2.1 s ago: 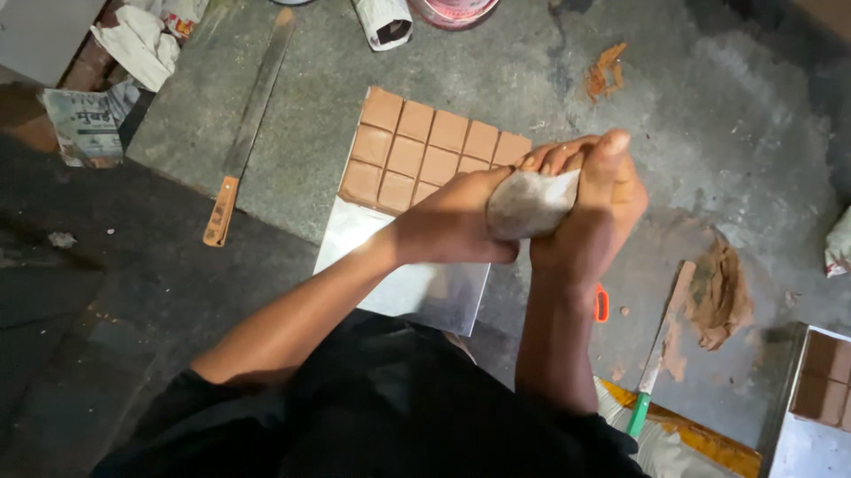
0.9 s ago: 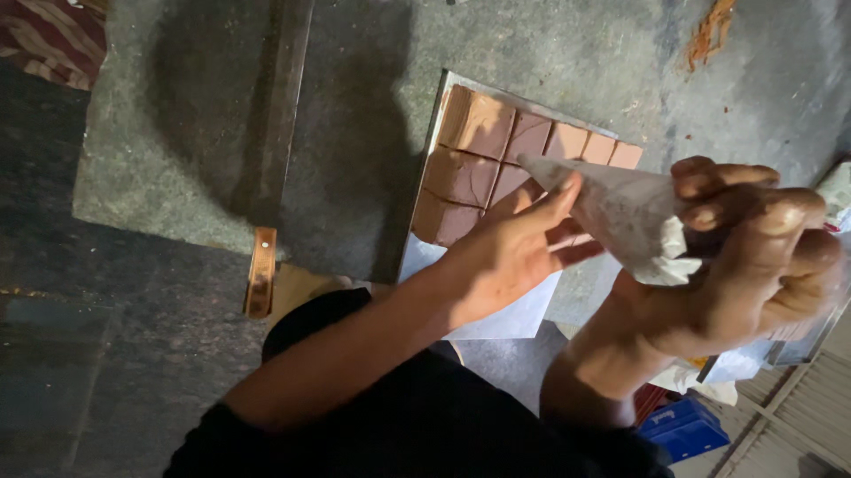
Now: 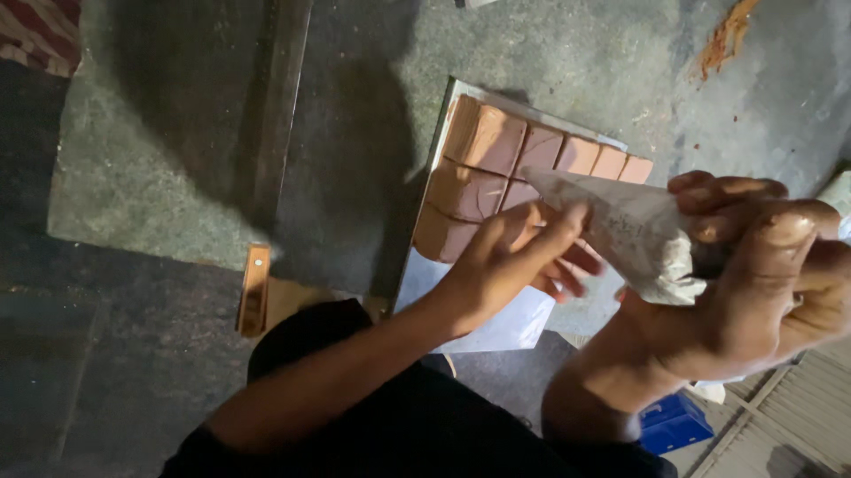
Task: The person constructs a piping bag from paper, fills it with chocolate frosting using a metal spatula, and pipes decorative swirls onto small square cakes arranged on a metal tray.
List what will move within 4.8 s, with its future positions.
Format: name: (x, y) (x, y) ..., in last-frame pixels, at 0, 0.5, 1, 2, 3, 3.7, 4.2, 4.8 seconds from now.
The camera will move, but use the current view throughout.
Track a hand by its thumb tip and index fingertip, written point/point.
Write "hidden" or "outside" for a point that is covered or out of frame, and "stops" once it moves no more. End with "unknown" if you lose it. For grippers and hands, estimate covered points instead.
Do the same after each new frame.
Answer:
paper piping bag with chocolate frosting: (632, 230) (611, 222) (605, 211) (620, 212) (626, 223) (620, 229) (637, 218) (648, 242)
left hand: (575, 233)/(585, 246) (563, 402)/(504, 348) (563, 397)/(503, 343) (574, 395)/(517, 343) (580, 394)/(524, 348) (576, 399)/(531, 350) (594, 382)/(551, 336) (611, 400)/(562, 350)
right hand: (791, 232)/(737, 266) (772, 208)/(713, 264) (768, 198)/(714, 245) (734, 211)/(725, 233) (783, 188)/(724, 267) (763, 209)/(716, 273) (775, 199)/(726, 262) (728, 239)/(723, 263)

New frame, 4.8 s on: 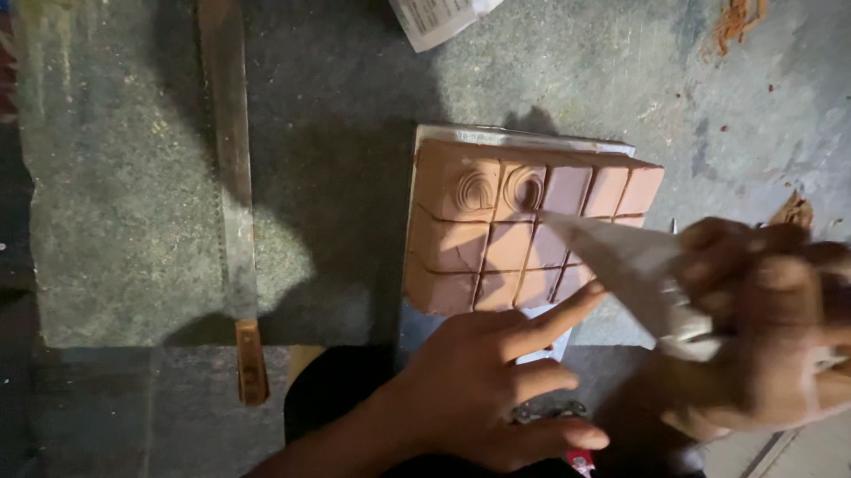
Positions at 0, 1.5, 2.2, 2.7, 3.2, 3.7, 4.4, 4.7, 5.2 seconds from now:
paper piping bag with chocolate frosting: (636, 270) (655, 287) (675, 267) (640, 299) (644, 308) (645, 324) (632, 287) (621, 282) (623, 291)
left hand: (594, 449)/(546, 390) (650, 456)/(601, 392) (665, 441)/(613, 377) (651, 462)/(601, 400) (634, 464)/(590, 409) (599, 275)/(621, 303) (609, 419)/(528, 382) (613, 441)/(537, 389) (620, 455)/(538, 405)
right hand: (723, 269)/(725, 290) (777, 298)/(765, 281) (748, 273)/(751, 266) (752, 302)/(739, 332) (710, 343)/(719, 353) (758, 370)/(732, 356) (737, 326)/(714, 331) (720, 305)/(704, 318) (735, 311)/(709, 317)

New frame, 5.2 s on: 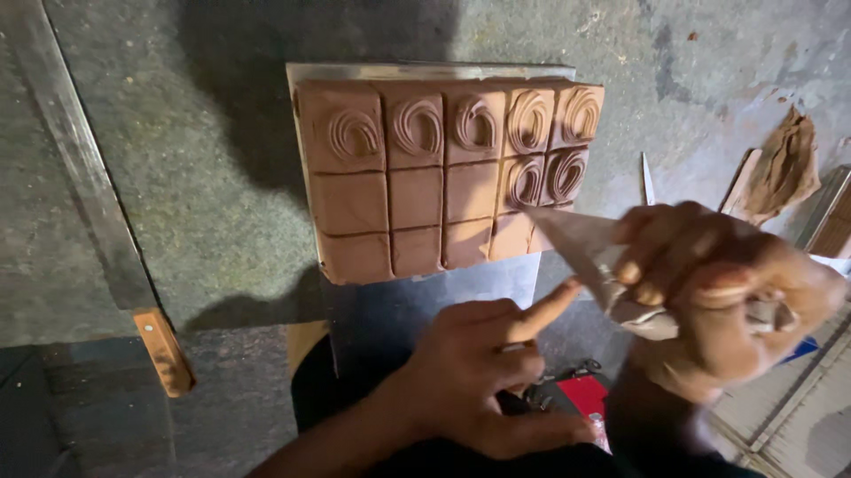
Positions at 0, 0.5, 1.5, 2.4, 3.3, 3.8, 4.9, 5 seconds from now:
paper piping bag with chocolate frosting: (592, 254) (551, 251) (462, 260) (399, 243) (411, 286) (439, 292) (535, 267) (540, 254)
left hand: (591, 439)/(501, 386) (560, 432)/(471, 385) (480, 455)/(391, 401) (437, 436)/(355, 398) (423, 458)/(346, 423) (434, 468)/(386, 417) (529, 446)/(495, 392) (533, 440)/(503, 385)
right hand: (721, 269)/(691, 278) (687, 298)/(658, 304) (606, 264)/(580, 291) (471, 345)/(443, 238) (498, 292)/(506, 322) (514, 318)/(513, 328) (638, 238)/(624, 290) (639, 230)/(626, 277)

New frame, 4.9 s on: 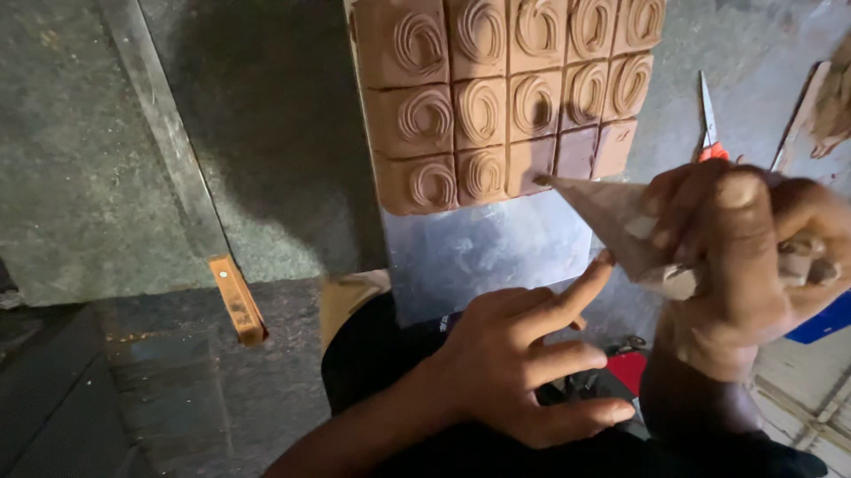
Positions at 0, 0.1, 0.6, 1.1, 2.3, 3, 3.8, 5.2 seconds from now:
paper piping bag with chocolate frosting: (622, 223) (628, 209) (671, 222) (654, 235) (767, 269) outside (819, 420) outside
left hand: (626, 417)/(580, 363) (629, 411)/(589, 355) (663, 424)/(620, 367) (674, 427)/(646, 371) (697, 386)/(681, 372) outside/(772, 449) (765, 418)/(766, 374) outside
right hand: (756, 176)/(735, 239) (757, 166)/(736, 224) (781, 199)/(764, 239) (782, 205)/(759, 247) outside outside outside outside

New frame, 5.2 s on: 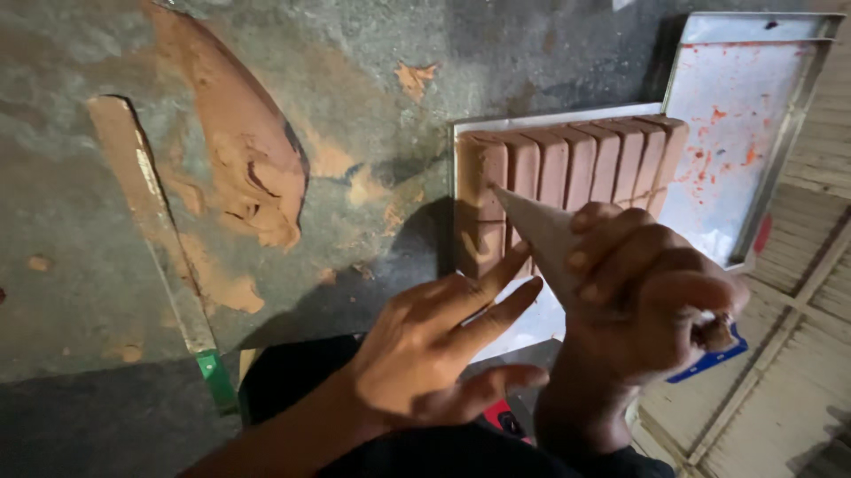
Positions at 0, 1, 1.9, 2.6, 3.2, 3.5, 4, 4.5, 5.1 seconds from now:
paper piping bag with chocolate frosting: (548, 239) (596, 231) (576, 236) (570, 229) (581, 226) (589, 225) (596, 225) (611, 229) (631, 245)
left hand: (539, 367)/(536, 282) (558, 271)/(561, 235) (554, 298)/(539, 291) (576, 381)/(524, 346) (590, 377)/(541, 339) (592, 384)/(542, 339) (596, 368)/(551, 330) (601, 362)/(555, 330) (607, 375)/(570, 345)
right hand: (739, 297)/(626, 316) (803, 298)/(687, 297) (783, 373)/(658, 323) (763, 338)/(643, 323) (762, 319)/(657, 303) (768, 312)/(661, 314) (725, 281)/(670, 287) (750, 299)/(674, 296) (789, 322)/(686, 308)

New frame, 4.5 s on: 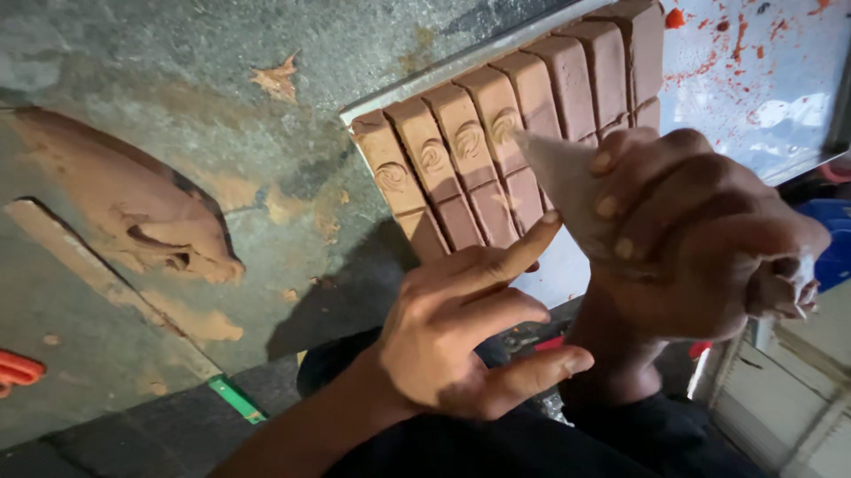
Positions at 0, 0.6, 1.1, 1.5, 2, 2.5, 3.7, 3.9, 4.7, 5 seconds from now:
paper piping bag with chocolate frosting: (572, 186) (609, 198) (612, 204) (607, 195) (624, 194) (650, 186) (718, 162) (712, 171) (733, 154) (709, 188)
left hand: (573, 368)/(516, 330) (591, 378)/(547, 339) (606, 387)/(563, 347) (608, 373)/(567, 337) (621, 376)/(582, 342) (642, 362)/(601, 329) (681, 367)/(638, 325) (689, 371)/(646, 329) (708, 362)/(668, 319) (653, 350)/(623, 321)
right hand: (789, 266)/(679, 262) outside/(710, 271) (832, 229)/(691, 247) (802, 207)/(684, 242) outside/(728, 232) outside/(732, 210) outside/(775, 215) outside/(792, 231) outside/(807, 171) outside/(839, 250)

